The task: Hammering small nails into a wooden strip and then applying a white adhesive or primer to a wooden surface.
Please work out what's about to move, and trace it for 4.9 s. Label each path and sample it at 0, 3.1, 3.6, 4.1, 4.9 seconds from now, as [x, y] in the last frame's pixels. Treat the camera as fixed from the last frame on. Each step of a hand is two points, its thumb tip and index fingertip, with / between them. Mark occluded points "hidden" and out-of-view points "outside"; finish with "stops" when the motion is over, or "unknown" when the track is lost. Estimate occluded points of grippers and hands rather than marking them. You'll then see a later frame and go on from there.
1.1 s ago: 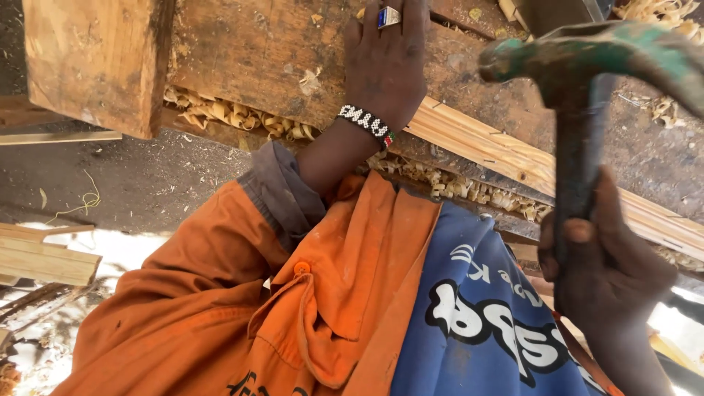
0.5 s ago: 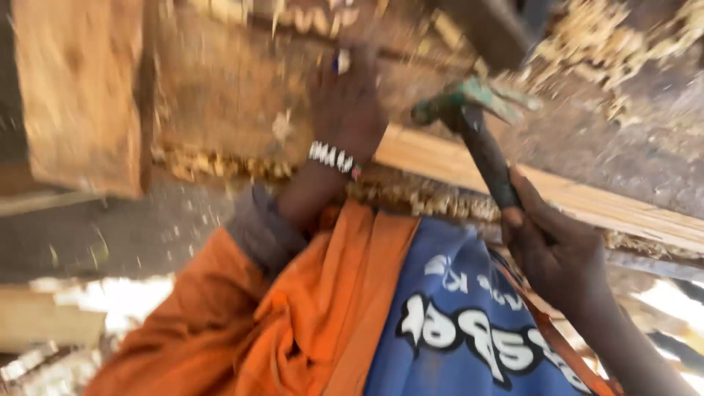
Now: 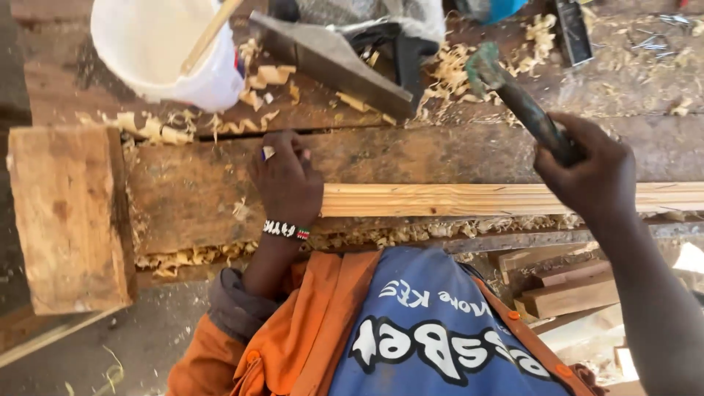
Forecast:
green-headed claw hammer: [525, 108] [518, 86] stops
long wooden strip with nails: [517, 199] [464, 199] [470, 188] [469, 187] [465, 181]
thin red spreader blade: [211, 35] [211, 35] [211, 35] [211, 35] outside
right hand: [547, 148]/[549, 119] [692, 160]/outside [659, 173]/[654, 182] outside [262, 39]/outside

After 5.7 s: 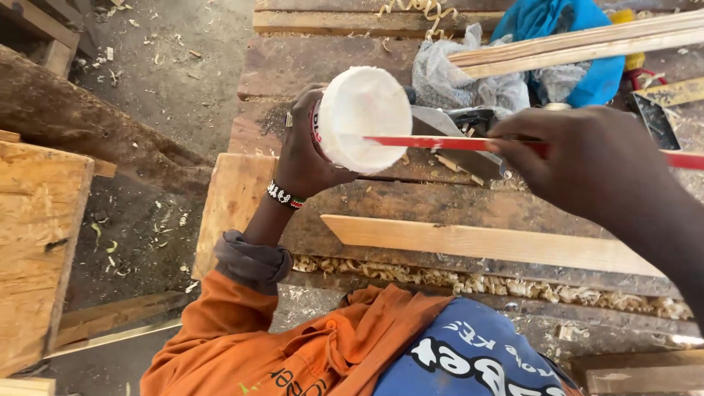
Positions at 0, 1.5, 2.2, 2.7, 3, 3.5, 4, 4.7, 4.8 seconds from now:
white plastic glue tub: [361, 121] outside outside outside outside outside outside outside outside
thin red spreader blade: [528, 148] outside outside outside outside outside outside outside outside
left hand: [369, 170]/[323, 95] outside outside outside outside outside outside outside outside
right hand: [499, 141]/[494, 139] outside outside outside outside outside outside outside outside

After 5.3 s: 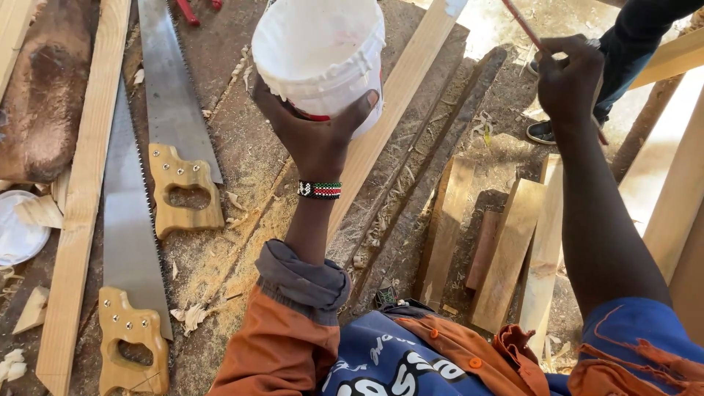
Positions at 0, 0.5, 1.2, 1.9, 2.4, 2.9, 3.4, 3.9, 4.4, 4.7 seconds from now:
white plastic glue tub: [320, 61] [320, 60] [318, 63] [313, 63] [315, 63] [301, 75] [254, 149] [257, 199] [249, 216] [244, 224]
thin red spreader blade: [533, 38] [536, 42] [521, 75] [495, 108] [506, 77] [489, 109] [512, 100] [491, 121] [507, 119] [479, 133]
left hand: [368, 97]/[270, 58] [367, 98]/[272, 62] [365, 99]/[270, 62] [355, 98]/[260, 61] [357, 98]/[264, 61] [357, 106]/[247, 56] [333, 206]/[200, 156] [316, 260]/[210, 210] [308, 279]/[189, 253] [302, 283]/[190, 248]
right hand: [542, 51]/[537, 52] [547, 65]/[546, 61] [533, 94]/[531, 88] [511, 119]/[508, 114] [517, 87]/[516, 85] [502, 120]/[505, 116] [517, 112]/[516, 112] [503, 140]/[507, 140] [517, 128]/[512, 127] [498, 149]/[494, 157]

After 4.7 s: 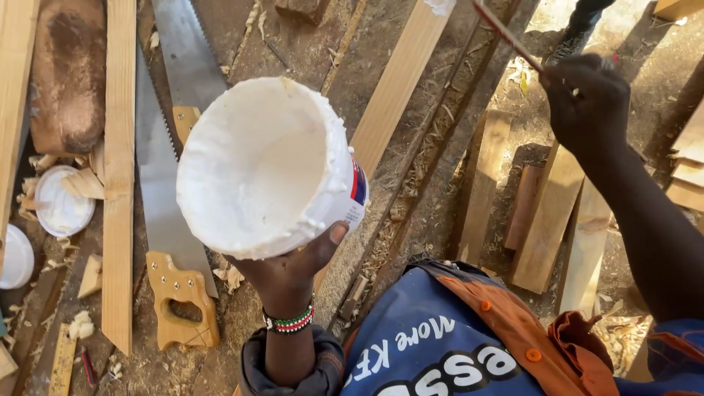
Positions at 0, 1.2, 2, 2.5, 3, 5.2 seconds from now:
white plastic glue tub: [272, 168] [273, 187] [290, 190] [293, 190] [325, 212] [337, 229]
thin red spreader blade: [526, 55] [556, 31] [524, 43] [512, 114] [534, 181] [404, 76]
left hand: [338, 228]/[221, 197] [338, 241]/[222, 209] [349, 241]/[248, 196] [353, 243]/[249, 199] [366, 265]/[258, 218] [357, 273]/[380, 294]
right hand: [550, 71]/[544, 83] [575, 37]/[566, 41] [546, 70]/[543, 74] [527, 132]/[523, 127] [583, 210]/[582, 180] [479, 264]/[482, 258]

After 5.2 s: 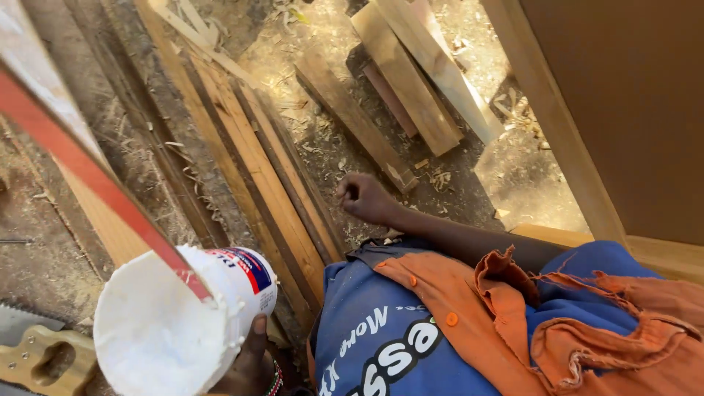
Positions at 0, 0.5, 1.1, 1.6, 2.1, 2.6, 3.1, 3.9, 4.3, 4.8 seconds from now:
white plastic glue tub: [181, 317] [255, 335] outside [248, 340] [207, 294] [112, 271] [77, 301] [75, 312] [75, 306] [78, 306]
thin red spreader blade: [83, 171] [285, 134] [287, 237] [253, 165] [227, 133] [185, 84] [158, 164] [232, 47] [191, 129] [201, 134]
left hand: [251, 317]/[262, 324] [328, 341]/[201, 394] outside [309, 346]/[190, 394] [270, 302]/[142, 351] [198, 277]/[36, 329] [175, 293]/[12, 357] [170, 312]/[27, 372] [171, 310]/[34, 366] [171, 310]/[30, 371]
right hand: [346, 203]/[342, 198] [384, 214]/[385, 213] [345, 249]/[346, 247] [314, 151]/[330, 150] [248, 179]/[221, 163] [206, 107]/[186, 87] [183, 157]/[154, 134] [260, 46]/[260, 36] [221, 137]/[233, 139] [233, 141]/[241, 140]

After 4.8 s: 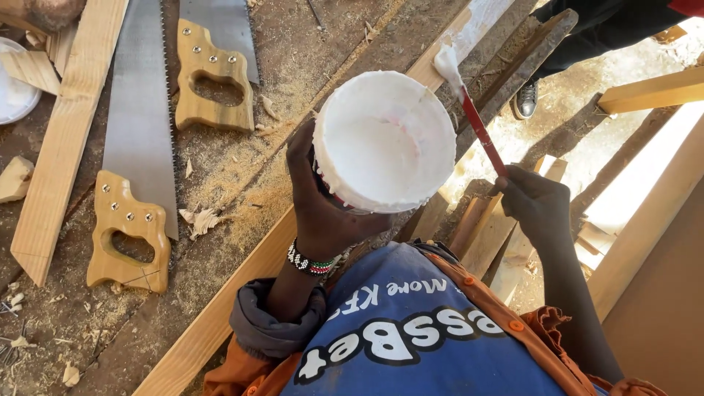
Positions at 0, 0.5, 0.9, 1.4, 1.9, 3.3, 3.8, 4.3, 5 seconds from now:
white plastic glue tub: [384, 143] [380, 143] [371, 141] [358, 143] [340, 138] [315, 132] stops
thin red spreader blade: [489, 148] [518, 108] [469, 173] [535, 93] [486, 141] [572, 41] [571, 56] [568, 42] outside
left hand: [394, 212]/[311, 125] [390, 213]/[310, 126] [386, 211]/[298, 132] [379, 211]/[287, 137] [370, 209]/[270, 154] [357, 195]/[250, 141] [358, 197]/[252, 139] [357, 199]/[254, 144] [359, 200]/[256, 145]
right hand: [501, 178]/[495, 179] [523, 139]/[514, 144] [481, 191]/[475, 187] [538, 117]/[529, 123] [501, 169]/[497, 160] [566, 62]/[561, 53] [574, 87]/[568, 80] [570, 70]/[564, 84] [591, 31]/[583, 44]

